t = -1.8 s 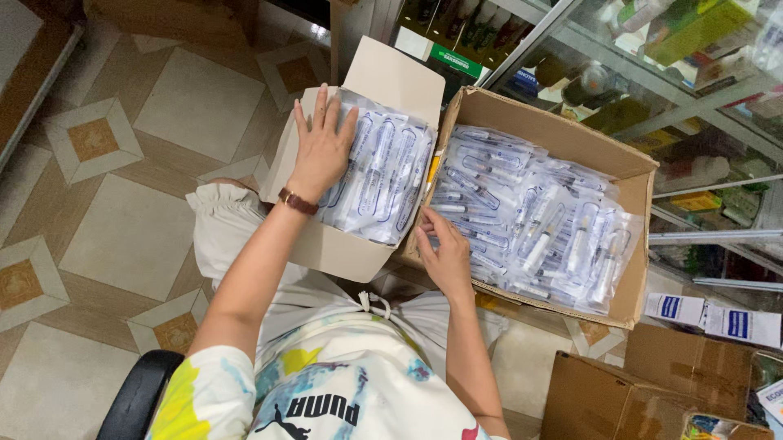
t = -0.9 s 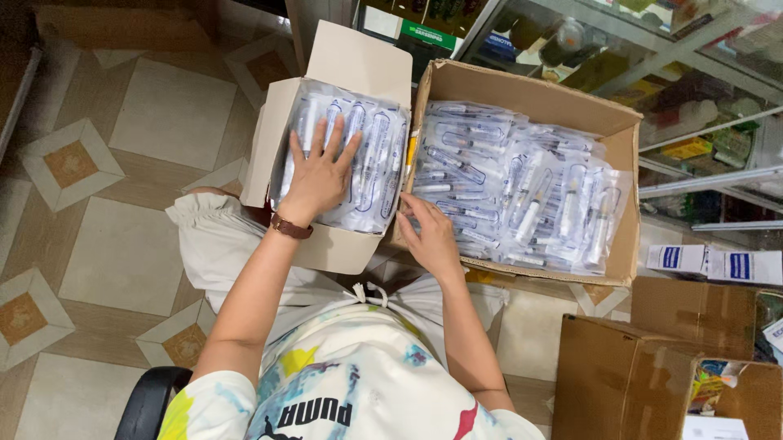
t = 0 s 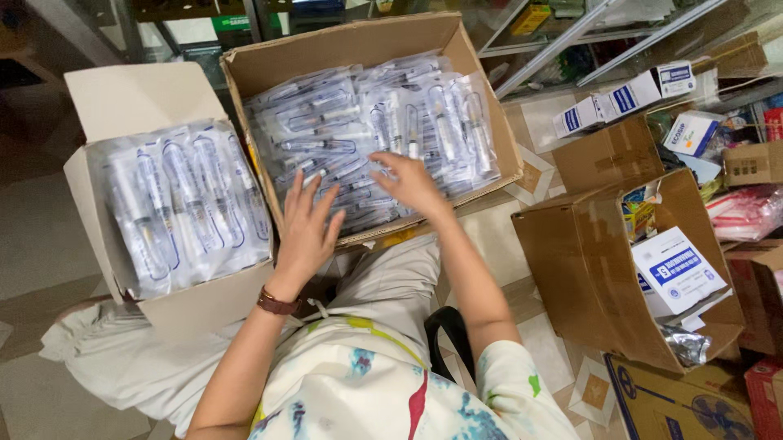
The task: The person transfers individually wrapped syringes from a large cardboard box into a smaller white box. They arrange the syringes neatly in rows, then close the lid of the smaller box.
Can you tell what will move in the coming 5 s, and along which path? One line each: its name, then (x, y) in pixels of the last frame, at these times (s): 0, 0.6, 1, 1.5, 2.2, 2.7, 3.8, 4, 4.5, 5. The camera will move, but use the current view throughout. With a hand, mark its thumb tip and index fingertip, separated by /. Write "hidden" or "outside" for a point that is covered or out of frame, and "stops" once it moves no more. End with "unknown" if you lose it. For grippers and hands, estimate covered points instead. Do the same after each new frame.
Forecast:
wrapped syringe: (412, 132) (416, 143) (417, 141) (428, 141) (208, 180) (109, 226) (109, 211) (111, 205) (119, 217) (119, 217)
left hand: (341, 213)/(336, 187) (344, 219)/(340, 200) (342, 218)/(339, 200) (342, 217)/(336, 196) (217, 248)/(193, 222) (130, 273)/(105, 253) (154, 275)/(109, 245) (157, 260)/(118, 235) (188, 238)/(150, 207) (213, 249)/(200, 240)
right hand: (373, 178)/(372, 159) (408, 165)/(433, 164) (417, 155)/(433, 158) (435, 132)/(439, 137) (247, 216)/(251, 218) (147, 235)/(161, 240) (138, 226)/(149, 225) (147, 216)/(154, 220) (201, 261)/(180, 229) (258, 224)/(244, 200)

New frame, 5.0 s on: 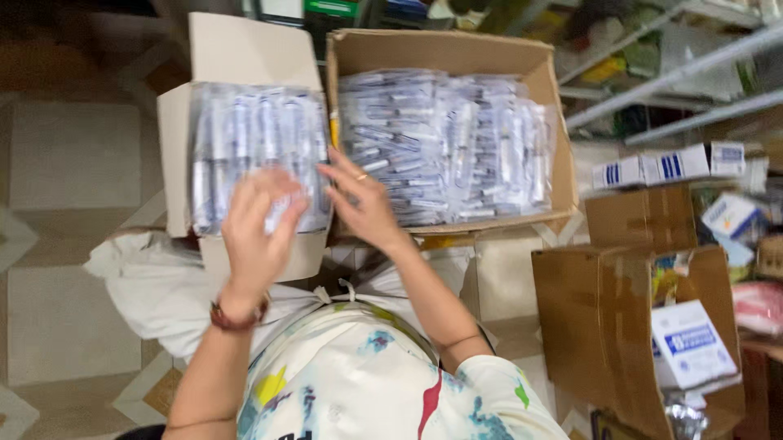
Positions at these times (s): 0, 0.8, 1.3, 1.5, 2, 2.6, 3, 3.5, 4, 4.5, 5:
wrapped syringe: (461, 147) (451, 152) (454, 144) (464, 144) (443, 135) (365, 158) (349, 156) (333, 132) (255, 165) (259, 159) (255, 158)
left hand: (303, 201)/(296, 190) (364, 338)/(364, 334) (338, 334)/(339, 327) (318, 336)/(320, 327) (307, 338)/(310, 325) (186, 329)/(199, 292) (187, 196)/(182, 173) (221, 209)/(218, 183) (225, 212)/(210, 180) (233, 214)/(210, 181) (214, 217)/(205, 176)
right hand: (330, 192)/(324, 167) (447, 152)/(465, 138) (449, 155)/(467, 133) (459, 153)/(478, 131) (442, 138)/(444, 116) (361, 157)/(356, 134) (352, 162)/(344, 134) (344, 147)/(310, 140) (273, 200)/(235, 189) (266, 196)/(239, 181) (255, 194)/(232, 179)

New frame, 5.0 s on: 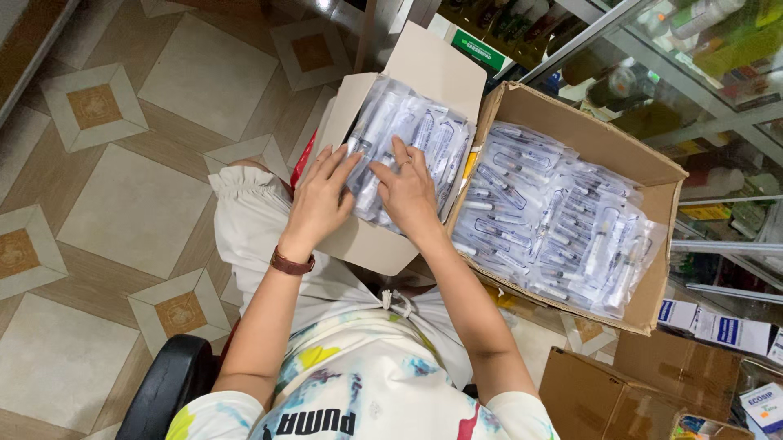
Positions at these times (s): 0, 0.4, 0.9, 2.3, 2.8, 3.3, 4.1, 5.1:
wrapped syringe: hidden hidden hidden (566, 217) (545, 259) (443, 184) (430, 170) (413, 153)
left hand: (344, 191)/(358, 154) (353, 180)/(359, 150) (378, 184)/(384, 150) (498, 265)/(501, 245) (493, 255)/(517, 233) (418, 224)/(420, 189) (394, 182)/(397, 157) (386, 167)/(394, 148)
right hand: (383, 186)/(371, 165) (397, 194)/(399, 179) (374, 208)/(377, 203) (557, 229)/(580, 207) (541, 251)/(530, 226) (461, 215)/(446, 196) (409, 201)/(416, 177) (387, 203)/(393, 178)

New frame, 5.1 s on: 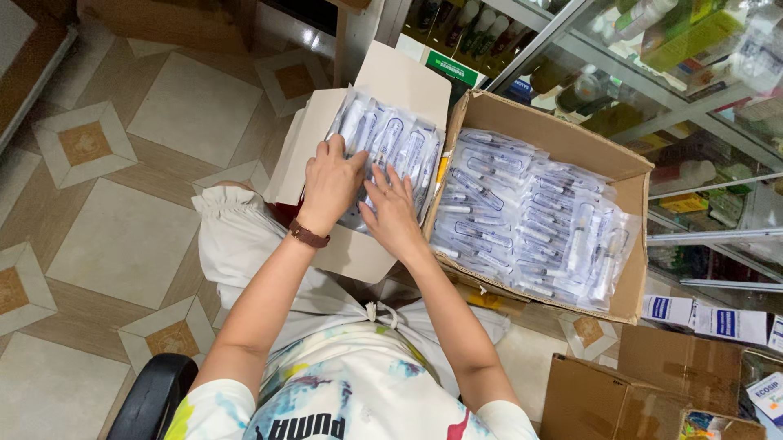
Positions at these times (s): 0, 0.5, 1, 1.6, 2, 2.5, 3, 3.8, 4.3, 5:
wrapped syringe: (608, 259) (608, 259) (608, 259) (608, 259) (608, 259) (608, 259) (613, 252) (628, 243) (518, 194) (421, 172)
left hand: (359, 172)/(365, 154) (370, 153)/(373, 144) (361, 152)/(377, 122) (375, 182)/(378, 147) (376, 191)/(383, 156) (461, 241)/(473, 211) (468, 252)/(478, 239) (469, 251)/(473, 242) (385, 181)/(393, 168) (374, 207)/(368, 201)
right hand: (363, 207)/(367, 182) (370, 200)/(377, 176) (364, 199)/(367, 180) (376, 214)/(373, 202) (500, 197)/(498, 186) (508, 208)/(513, 198) (611, 248)/(626, 240) (635, 234)/(626, 228) (532, 187)/(511, 186) (421, 160)/(421, 152)

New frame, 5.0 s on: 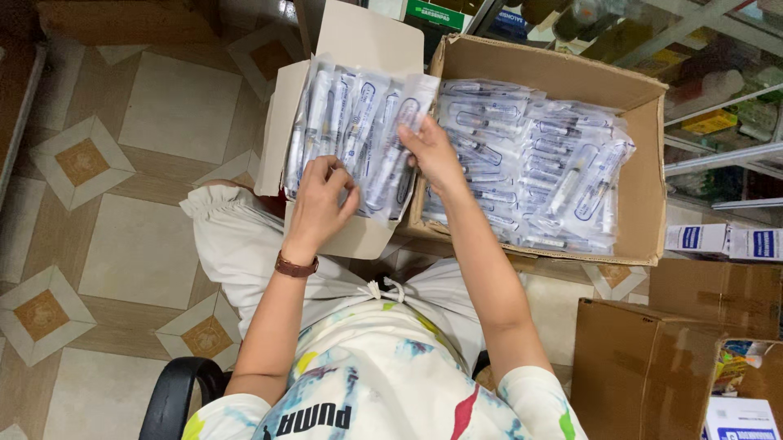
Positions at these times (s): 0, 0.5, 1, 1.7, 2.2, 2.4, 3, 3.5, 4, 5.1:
wrapped syringe: (568, 183) (568, 183) (568, 183) (568, 183) (575, 192) (574, 193) (612, 155) (462, 154) (432, 155) (402, 151)
left hand: (355, 190)/(347, 184) (352, 192)/(343, 187) (392, 180)/(370, 130) (400, 172)/(395, 136) (503, 237)/(508, 214) (504, 238)/(507, 216) (491, 233)/(498, 217) (368, 164)/(374, 149) (396, 187)/(384, 170) (390, 175)/(388, 151)
right hand: (401, 131)/(400, 123) (388, 144)/(397, 125) (400, 146)/(400, 130) (637, 172)/(635, 168) (564, 191)/(585, 202) (560, 191)/(575, 201) (606, 167)/(606, 173) (472, 164)/(472, 166) (443, 164)/(444, 167) (403, 160)/(405, 148)

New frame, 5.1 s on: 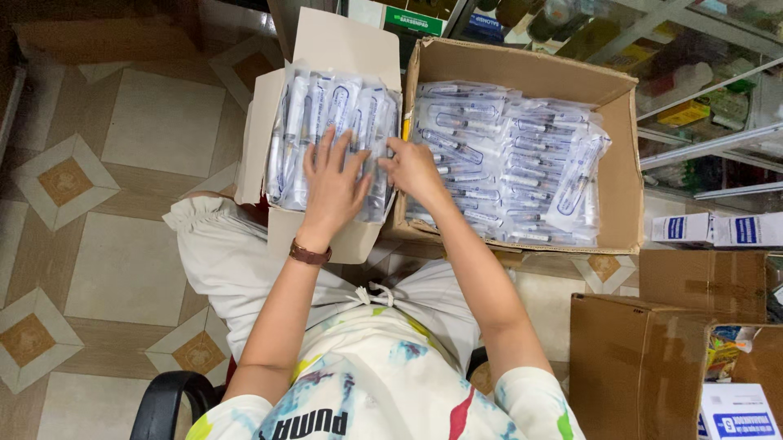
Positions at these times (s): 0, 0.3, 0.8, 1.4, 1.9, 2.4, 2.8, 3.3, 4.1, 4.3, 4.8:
wrapped syringe: (579, 176) (579, 176) (579, 176) (563, 181) (584, 174) (536, 153) (411, 154) (381, 167) (382, 147) (380, 145) (380, 141)
left hand: (370, 177)/(366, 154) (392, 193)/(386, 153) (386, 181)/(382, 149) (474, 225)/(483, 204) (452, 228)/(460, 212) (359, 171)/(375, 156) (381, 188)/(375, 175) (372, 184)/(370, 163) (375, 188)/(365, 182) (381, 185)/(373, 173) (379, 186)/(371, 180)
right hand: (383, 162)/(385, 150) (421, 148)/(418, 139) (620, 166)/(618, 163) (556, 179)/(582, 175) (579, 174)/(590, 173) (523, 141)/(536, 131) (424, 160)/(411, 146) (386, 164)/(380, 146) (395, 140)/(388, 117) (393, 155)/(388, 131) (395, 157)/(392, 137)

